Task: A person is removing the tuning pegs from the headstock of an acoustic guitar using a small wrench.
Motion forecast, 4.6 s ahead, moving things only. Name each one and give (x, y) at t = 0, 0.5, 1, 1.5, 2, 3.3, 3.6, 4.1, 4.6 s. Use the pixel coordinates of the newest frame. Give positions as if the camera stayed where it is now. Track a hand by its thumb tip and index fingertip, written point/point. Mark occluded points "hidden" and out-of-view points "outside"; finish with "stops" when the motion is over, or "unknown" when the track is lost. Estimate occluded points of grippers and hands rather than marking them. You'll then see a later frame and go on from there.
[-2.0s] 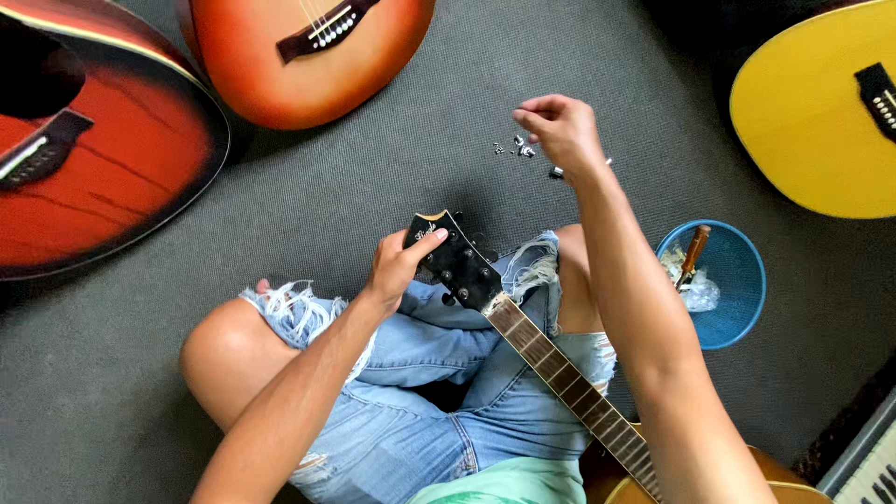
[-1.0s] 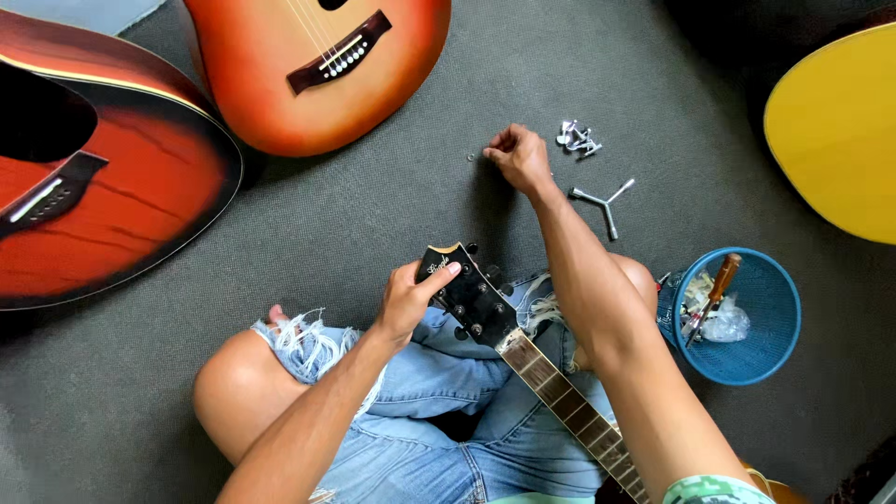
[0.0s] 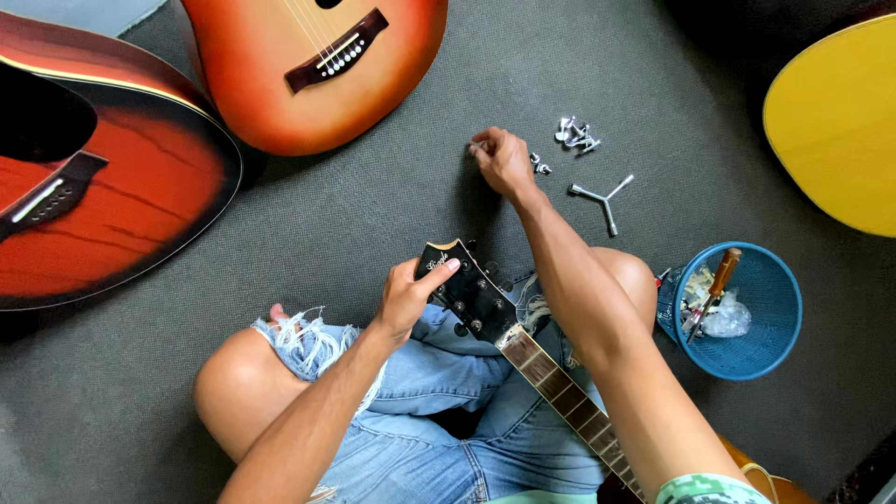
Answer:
natural wood acoustic guitar with black headstock: (595, 430) (605, 457) (594, 459) (568, 427) (566, 424) (599, 470) (591, 472) (597, 469) (596, 438)
black tuning peg: (469, 248) (466, 252) (467, 252) (466, 252) (466, 250) (469, 266) (469, 262) (454, 248) (417, 250)
left hand: (470, 255)/(456, 278) (463, 259)/(452, 277) (464, 259)/(454, 273) (458, 258)/(451, 276) (452, 258)/(447, 275) (439, 281)/(441, 304) (436, 279)/(464, 270) (418, 268)/(449, 261) (377, 274)/(413, 263)
right hand: (473, 149)/(475, 143) (515, 170)/(510, 160) (472, 275)/(469, 265) (473, 271)/(473, 261) (465, 266)/(468, 259) (583, 485)/(547, 446) (570, 484)/(602, 501) (571, 481)/(596, 491) (585, 453)/(586, 440)

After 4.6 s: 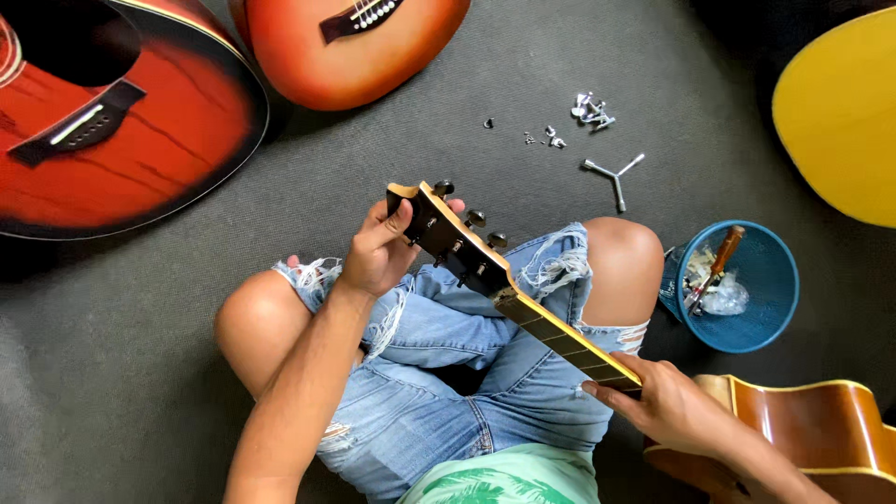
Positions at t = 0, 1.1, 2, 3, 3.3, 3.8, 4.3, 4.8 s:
natural wood acoustic guitar with black headstock: (605, 370) (580, 358) (557, 364) (551, 370) (549, 376) (568, 396) (571, 396) (575, 392)
black tuning peg: (442, 189) (406, 226) (404, 227) (401, 241) (396, 249) stops
left hand: (406, 204)/(439, 198) (388, 192)/(402, 219) (399, 176)/(404, 186) (398, 172)/(433, 183) (399, 185)/(432, 196) (397, 182)/(434, 192) stops
right hand: (589, 393)/(590, 384) (579, 377)/(593, 362) (566, 390)/(565, 363) (550, 388)/(563, 361) (545, 392)/(563, 386) (495, 307)/(495, 291) (404, 251)/(411, 234) (405, 252)/(408, 235)

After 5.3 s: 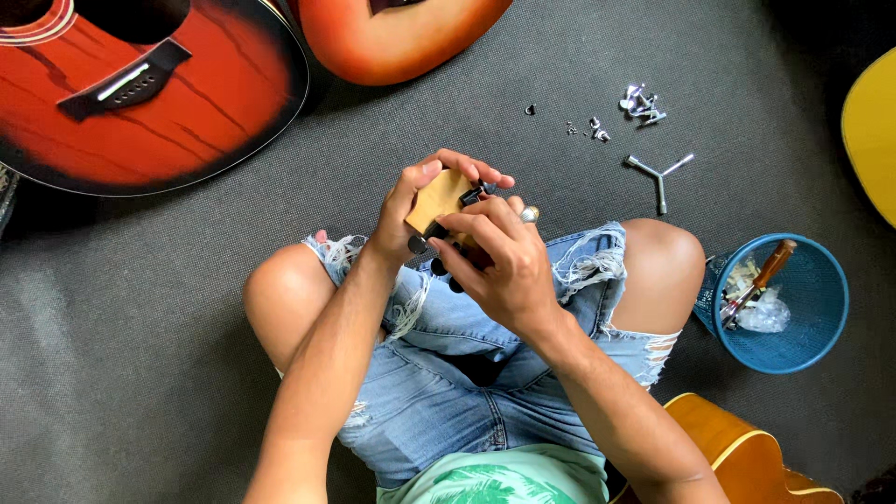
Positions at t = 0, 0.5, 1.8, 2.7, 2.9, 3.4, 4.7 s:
natural wood acoustic guitar with black headstock: (602, 399) (605, 400) (610, 393) (610, 352) (606, 361) (576, 368) (603, 400)
black tuning peg: (428, 235) (434, 237) (570, 98) (537, 92) stops
left hand: (432, 158)/(473, 174) (434, 160)/(474, 176) (436, 165)/(472, 181) (444, 161)/(479, 179) (445, 163)/(477, 176) (436, 171)/(458, 190) (432, 169)/(444, 192)
right hand: (439, 238)/(442, 223) (440, 240)/(446, 225) (571, 94)/(573, 92) (545, 82)/(544, 85) (561, 69)/(559, 69) (552, 363)/(565, 316) (625, 455)/(634, 416)

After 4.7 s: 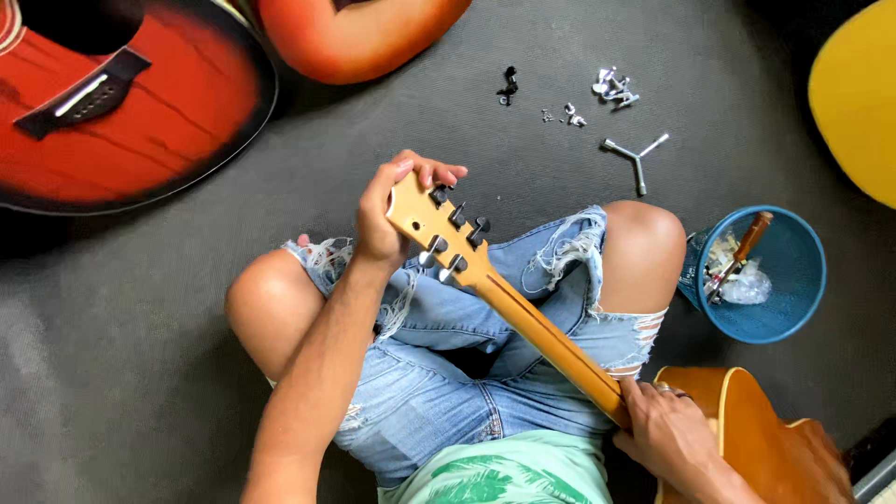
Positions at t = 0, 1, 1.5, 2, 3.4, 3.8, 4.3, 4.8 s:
natural wood acoustic guitar with black headstock: (595, 384) (608, 358) (607, 363) (619, 353) (640, 359) (631, 342) (618, 337) (611, 345)
silver Y-shaped socket wrench: (637, 157) (637, 157) (637, 157) (637, 157) (635, 155) (633, 157) (639, 152) (654, 116)
left hand: (408, 164)/(422, 186) (385, 139)/(383, 194) (390, 144)/(404, 193) (424, 157)/(437, 181) (436, 166)/(439, 163) (452, 150)/(443, 154) (444, 147)/(441, 149) (438, 161)/(431, 162)
right hand: (620, 436)/(627, 397) (666, 422)/(687, 415) (607, 404)/(635, 404) (610, 396)/(644, 405) (647, 150)/(653, 138) (626, 167)/(632, 152) (643, 156)/(641, 154) (653, 120)/(651, 104)

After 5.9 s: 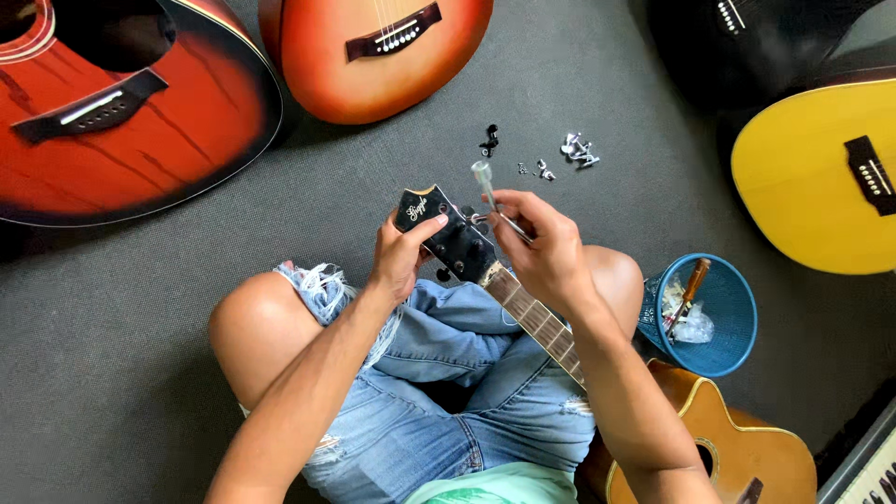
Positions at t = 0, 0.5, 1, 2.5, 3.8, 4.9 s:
natural wood acoustic guitar with black headstock: (574, 364) (572, 363) (570, 367) (586, 380) stops
silver Y-shaped socket wrench: (493, 207) (476, 212) (465, 217) (444, 241) (470, 217) (442, 239)
right hand: (495, 217)/(488, 199) (479, 220)/(481, 214) (468, 232)/(477, 223) (457, 235)/(470, 240) (472, 234)/(492, 233) (451, 239)/(471, 237)

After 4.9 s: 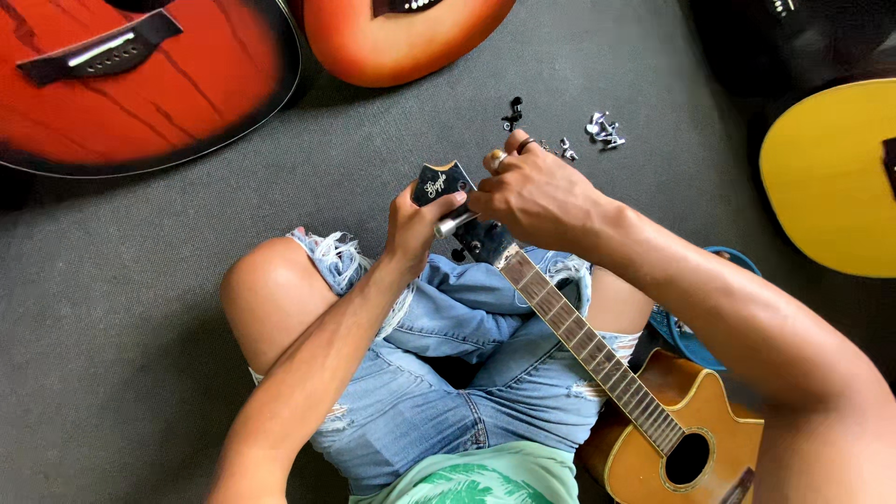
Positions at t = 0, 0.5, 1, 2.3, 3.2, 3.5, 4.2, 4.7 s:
silver Y-shaped socket wrench: (472, 214) (499, 215) (551, 203) (484, 189) (471, 195) (462, 202) (493, 217) (549, 187)
left hand: (471, 193)/(452, 193) (475, 191)/(454, 190) (467, 192)/(432, 154) (482, 215)/(485, 196) (467, 192)/(455, 207) (470, 191)/(459, 204) (464, 193)/(454, 209) (472, 189)/(462, 204)
right hand: (477, 215)/(497, 214) (494, 197)/(504, 202) (531, 210)/(533, 202) (483, 204)/(501, 208) (494, 205)/(497, 211) (488, 204)/(487, 207) (494, 202)/(487, 211) (528, 197)/(533, 194)

